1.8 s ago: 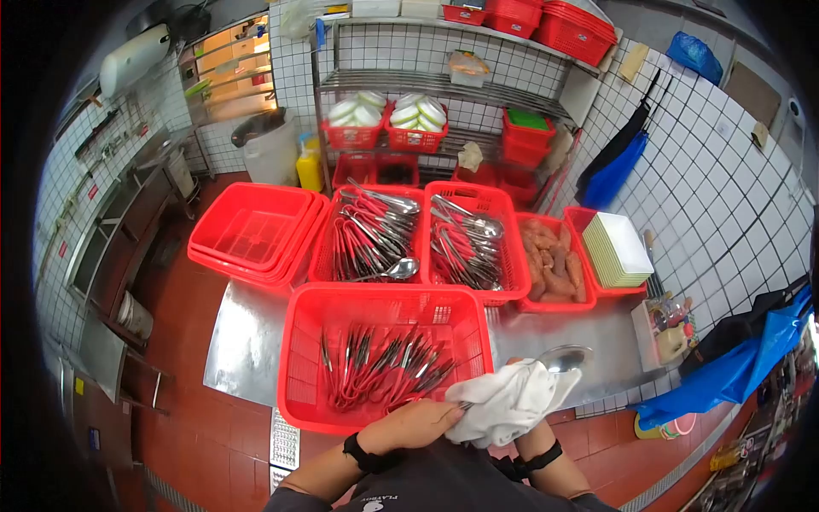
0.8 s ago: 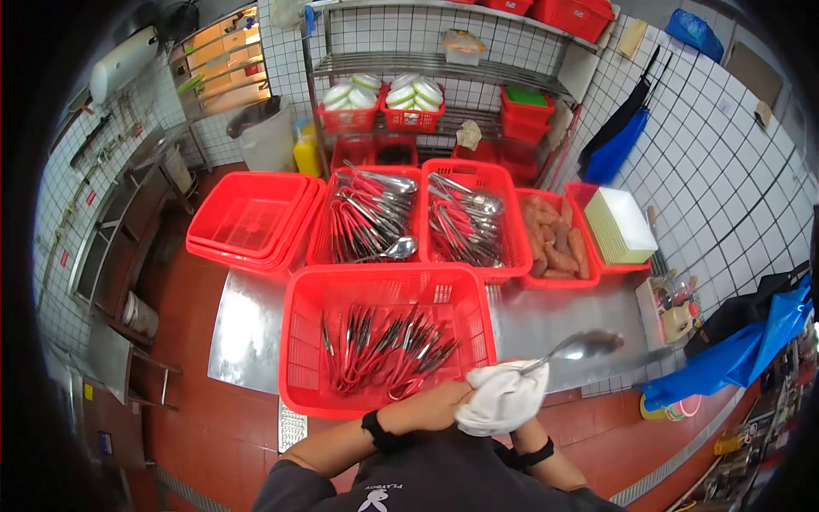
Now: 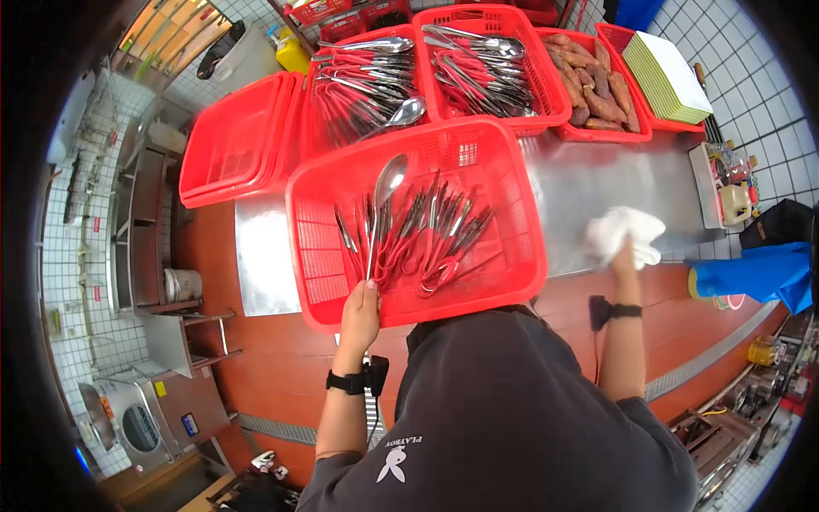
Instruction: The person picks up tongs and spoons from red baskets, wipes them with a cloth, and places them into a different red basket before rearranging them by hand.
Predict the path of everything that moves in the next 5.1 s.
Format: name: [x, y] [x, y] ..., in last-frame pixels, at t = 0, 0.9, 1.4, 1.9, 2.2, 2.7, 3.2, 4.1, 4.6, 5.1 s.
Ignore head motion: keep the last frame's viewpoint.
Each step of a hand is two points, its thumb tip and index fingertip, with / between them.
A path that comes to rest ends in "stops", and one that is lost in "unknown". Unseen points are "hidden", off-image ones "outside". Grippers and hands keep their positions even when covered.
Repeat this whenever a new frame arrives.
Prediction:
white cloth: [626, 233] [603, 244] stops
steel serving spoon: [379, 212] [396, 233] [406, 233] stops
left hand: [371, 284]/[377, 302] [392, 271]/[383, 263] [370, 289]/[366, 285] [368, 289]/[364, 288] [371, 289]/[368, 288] [364, 227]/[358, 217] [378, 143]/[377, 137] [372, 145]/[372, 154] [381, 143]/[382, 157] [378, 137]/[360, 132]
right hand: [608, 237]/[615, 220] [569, 261]/[574, 226] stops

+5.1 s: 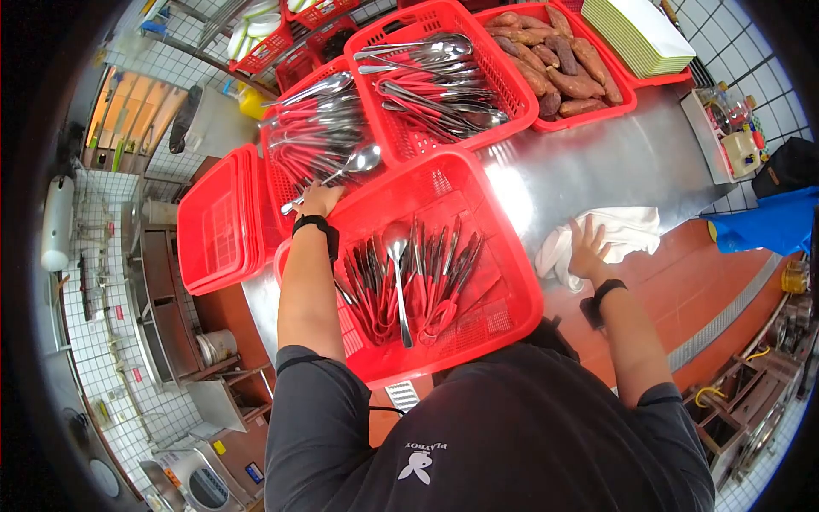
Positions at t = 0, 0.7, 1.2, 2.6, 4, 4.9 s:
steel ladle spoon: [339, 173] [341, 178] [328, 173] [258, 294] hidden hidden
left hand: [344, 190]/[329, 187] [342, 188]/[322, 182] [338, 182]/[314, 174] [275, 334]/[250, 318] [400, 352]/[389, 341] [392, 343]/[388, 350]

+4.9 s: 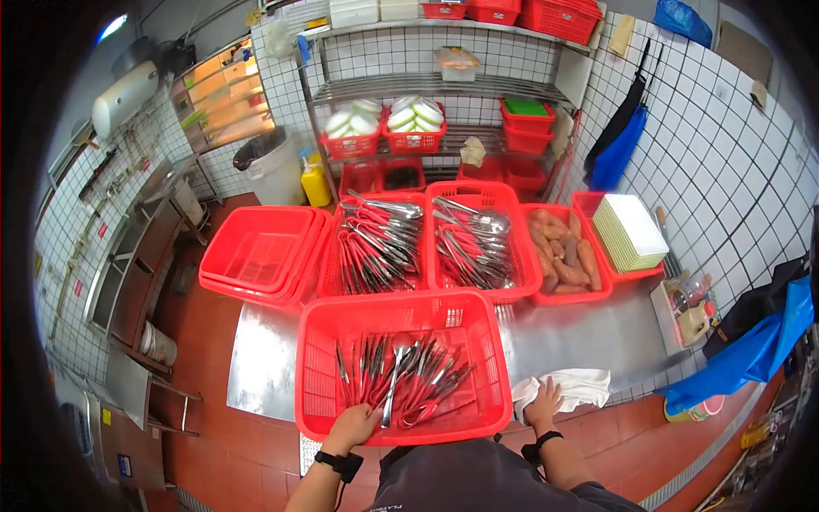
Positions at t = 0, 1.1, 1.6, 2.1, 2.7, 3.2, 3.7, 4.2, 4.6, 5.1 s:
white cloth: [566, 389] [566, 389] [590, 365] [461, 391] [520, 375] [499, 395] [518, 383] [517, 389] [484, 415] [501, 381]
steel ladle spoon: hidden [294, 389] [339, 339] [521, 359] [467, 414] [543, 356] [479, 410] [494, 397] [511, 370] [495, 390]
left hand: [380, 411]/[370, 419] [357, 402]/[346, 401] [393, 399]/[384, 392] [466, 421]/[472, 405] [454, 430]/[449, 430] [462, 429]/[464, 424] [453, 437]/[451, 436] [445, 439]/[448, 437] [458, 433]/[452, 430] [444, 428]/[446, 419]
right hand: [532, 404]/[540, 379] [529, 402]/[536, 382] [611, 356]/[601, 344] [494, 374]/[485, 364] [551, 352]/[554, 344] [504, 370]/[495, 377] [551, 356]/[540, 352] [536, 364]/[534, 358] [458, 419]/[450, 406] [537, 355]/[519, 350]

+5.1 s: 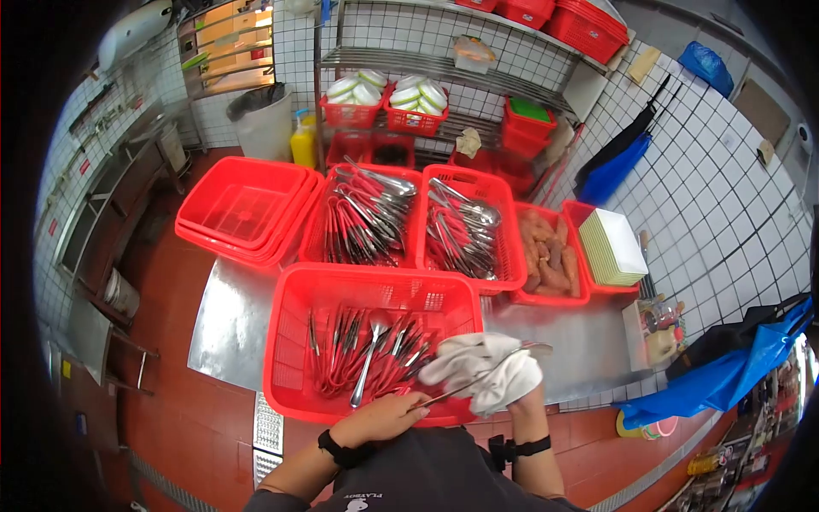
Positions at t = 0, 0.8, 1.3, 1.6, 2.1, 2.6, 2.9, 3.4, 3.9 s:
white cloth: [486, 371] [468, 394] [564, 387] [529, 398] [516, 396] stops
steel ladle spoon: [480, 379] [506, 353] [379, 352] [319, 347] [308, 340] [310, 346] stops
left hand: [426, 414]/[427, 404] [433, 408]/[426, 411] [354, 404]/[356, 410] [313, 386]/[316, 392] [301, 379]/[300, 385] [307, 382]/[298, 372] [310, 385]/[306, 382] stops
right hand: [525, 349]/[508, 342] [486, 375]/[488, 358] [610, 380]/[601, 367] [525, 381]/[520, 379] [518, 382]/[511, 380] stops

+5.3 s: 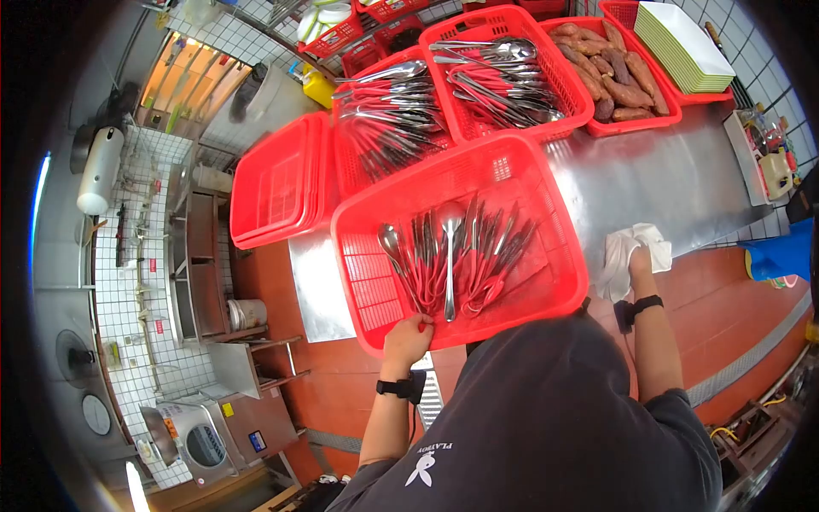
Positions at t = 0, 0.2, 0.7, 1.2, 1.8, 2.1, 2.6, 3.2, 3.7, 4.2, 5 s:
white cloth: [633, 253] [632, 253] [630, 243] [621, 225] [591, 358] [588, 412] [623, 315] [461, 235] [441, 310] [483, 291] [600, 195]
red-handled steel tongs: hidden hidden hidden hidden hidden [399, 111] [369, 110] [458, 249] [492, 246] [503, 247] [531, 284]
left hand: [432, 324]/[428, 324] [430, 327]/[428, 323] [427, 331]/[428, 325] [409, 298]/[405, 288] [358, 146]/[366, 137] [366, 124]/[369, 122] [325, 131]/[326, 125] [385, 308]/[364, 301] [473, 336]/[473, 327] [480, 337]/[477, 324] [445, 342]/[450, 321]
right hand: [626, 240]/[624, 238] [625, 241]/[628, 238] [618, 231]/[620, 228] [608, 202]/[601, 204] [607, 338]/[597, 330] [621, 403]/[610, 397] [642, 294]/[625, 287] [477, 238]/[459, 230] [472, 299]/[465, 288] [518, 261]/[502, 259] [657, 160]/[652, 141]

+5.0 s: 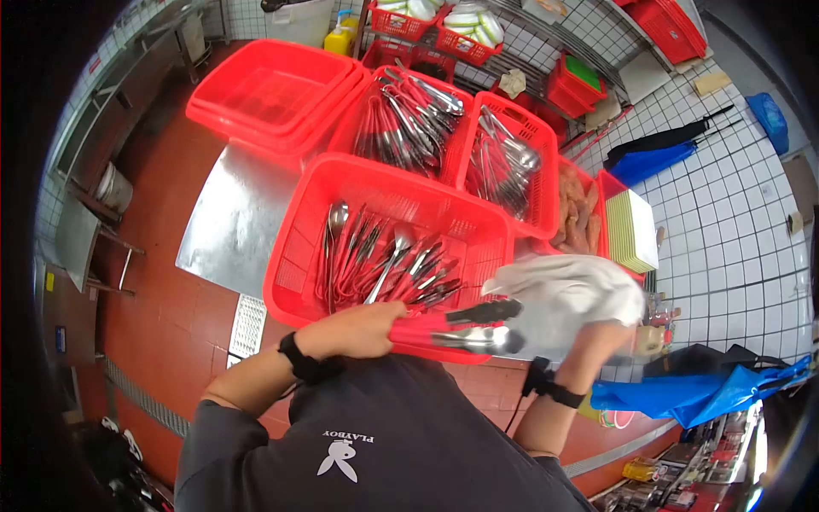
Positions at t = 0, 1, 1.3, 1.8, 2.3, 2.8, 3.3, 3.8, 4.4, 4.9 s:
white cloth: [573, 289] [545, 345] [510, 336] [499, 333] [493, 335] [491, 341] [495, 333] [503, 333] [547, 326] [486, 293]
red-handled steel tongs: [450, 329] [367, 278] [398, 277] [419, 284] [419, 284] [419, 284] [419, 284] [419, 284] hidden hidden
red-handled steel tongs: hidden hidden hidden hidden hidden [418, 114] [402, 105] [302, 218] [402, 267] [420, 300]
left hand: [394, 343]/[401, 325] [348, 313]/[331, 288] [372, 297]/[362, 270] [359, 280]/[355, 267] [405, 137]/[414, 127] [401, 109]/[419, 101] [374, 84]/[392, 72] [298, 269]/[296, 290] [381, 305]/[370, 301] [429, 317]/[425, 288]
right hand: [623, 287]/[620, 277] [605, 351]/[602, 340] [517, 321]/[516, 320] [481, 330]/[507, 307] [479, 328]/[507, 306] [480, 332]/[505, 309] [486, 322]/[510, 302] [514, 320]/[504, 313] [570, 315]/[564, 304] [498, 303]/[491, 281]

